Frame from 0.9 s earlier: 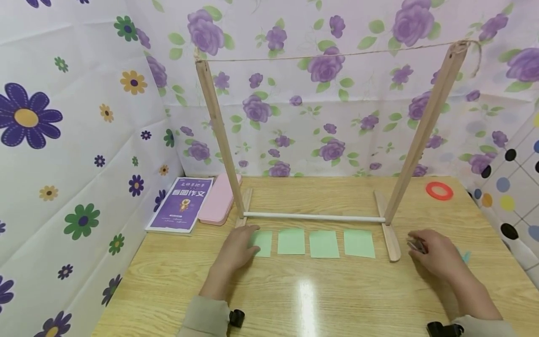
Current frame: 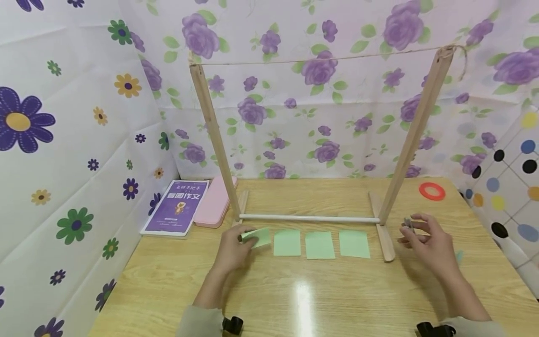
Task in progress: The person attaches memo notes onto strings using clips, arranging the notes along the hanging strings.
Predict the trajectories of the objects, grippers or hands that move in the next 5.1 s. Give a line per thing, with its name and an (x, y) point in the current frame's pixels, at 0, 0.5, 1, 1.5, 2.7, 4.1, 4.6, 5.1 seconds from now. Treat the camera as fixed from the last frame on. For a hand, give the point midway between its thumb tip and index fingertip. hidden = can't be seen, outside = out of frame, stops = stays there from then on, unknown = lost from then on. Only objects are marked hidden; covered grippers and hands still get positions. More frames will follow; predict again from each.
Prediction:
green memo note: (258, 238) (268, 221) (273, 210) (273, 200) (250, 165) (232, 130) (230, 124) (224, 113)
gray clothespin: (408, 224) (382, 213) (350, 194) (334, 175) (307, 134) (263, 58) (246, 33) (235, 43)
left hand: (256, 234) (261, 221) (262, 211) (257, 202) (238, 173) (218, 144) (215, 137) (210, 128)
right hand: (397, 223) (373, 215) (348, 192) (333, 174) (310, 132) (260, 50) (244, 34) (234, 29)

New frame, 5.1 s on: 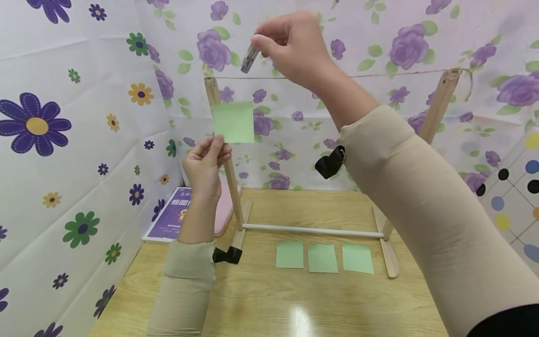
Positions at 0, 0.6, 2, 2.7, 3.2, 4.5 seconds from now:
green memo note: (234, 123) (232, 113) (230, 108) (227, 114) stops
gray clothespin: (250, 57) (229, 68) (229, 81) (229, 85) stops
left hand: (220, 136) (216, 127) (215, 122) (225, 136) (239, 156) (267, 225)
right hand: (250, 45) (224, 55) (217, 63) (247, 120) (293, 160) (354, 230)

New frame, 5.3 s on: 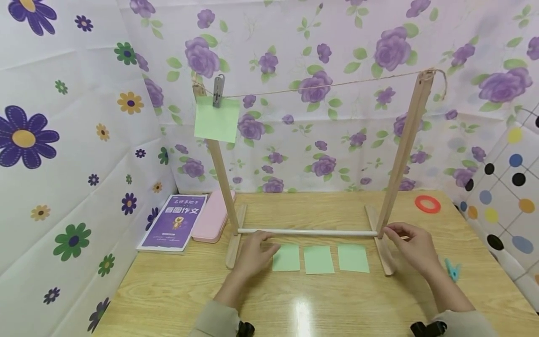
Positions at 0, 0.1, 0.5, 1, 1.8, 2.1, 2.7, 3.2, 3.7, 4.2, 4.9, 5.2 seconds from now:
green memo note: (286, 258) (286, 258) (286, 258) (286, 260) (284, 259) (283, 259) (281, 254) (280, 247) (282, 251) (280, 238) (280, 222) (281, 213)
red clothespin: hidden hidden hidden hidden hidden hidden (414, 236) (398, 243) (394, 243) (390, 232) (375, 221) (369, 212)
left hand: (275, 239) (276, 239) (280, 250) (277, 264) (276, 263) (275, 262) (275, 257) (277, 248) (277, 252) (275, 239) (272, 226) (272, 218)
right hand: (379, 228) (382, 226) (392, 233) (401, 242) (406, 259) (404, 247) (404, 229) (388, 236) (384, 238) (387, 229) (372, 215) (364, 207)

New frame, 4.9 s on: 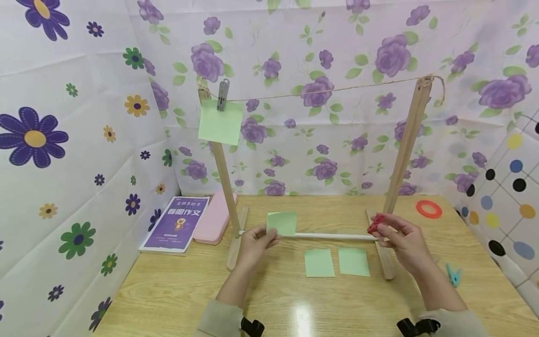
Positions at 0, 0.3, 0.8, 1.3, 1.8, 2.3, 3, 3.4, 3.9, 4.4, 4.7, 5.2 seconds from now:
green memo note: (281, 224) (283, 215) (275, 196) (274, 179) (271, 168) (272, 162) (266, 150) (267, 142) (266, 132) (265, 128) stops
red clothespin: (376, 224) (369, 214) (357, 196) (345, 169) (322, 143) (308, 118) (286, 75) (270, 85) (263, 95) (266, 101) stops
left hand: (274, 229) (273, 220) (265, 204) (262, 187) (258, 177) (257, 171) (253, 161) (253, 154) (251, 145) (250, 141) stops
right hand: (372, 218) (365, 210) (354, 196) (343, 168) (322, 143) (310, 116) (283, 65) (264, 72) (255, 83) (256, 90) (257, 92) (257, 102)

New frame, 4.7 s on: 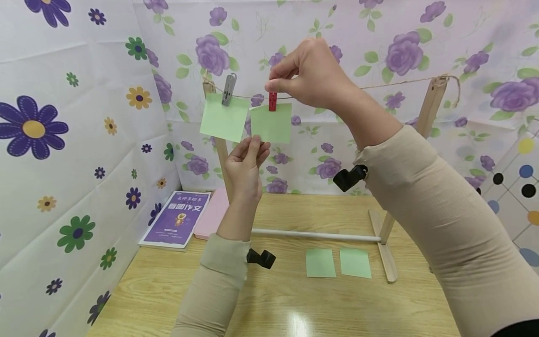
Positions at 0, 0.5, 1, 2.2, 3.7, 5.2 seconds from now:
left hand: (255, 137) (257, 137) (257, 136) (252, 157) (288, 236) (297, 266)
right hand: (264, 87) (264, 97) (265, 80) (319, 123) (386, 231) (420, 269)

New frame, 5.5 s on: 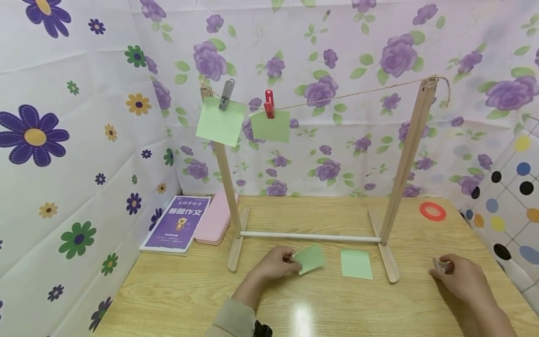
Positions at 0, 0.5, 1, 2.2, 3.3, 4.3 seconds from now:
green memo note: (309, 258) (312, 270) (309, 256) (303, 220) (306, 195) (311, 172)
gray clothespin: (440, 266) (428, 264) (431, 256) (407, 221) (381, 182) (358, 149)
left hand: (296, 264) (298, 262) (295, 250) (292, 222) (294, 203) (295, 180)
right hand: (426, 262) (412, 261) (411, 250) (401, 220) (382, 180) (360, 139)

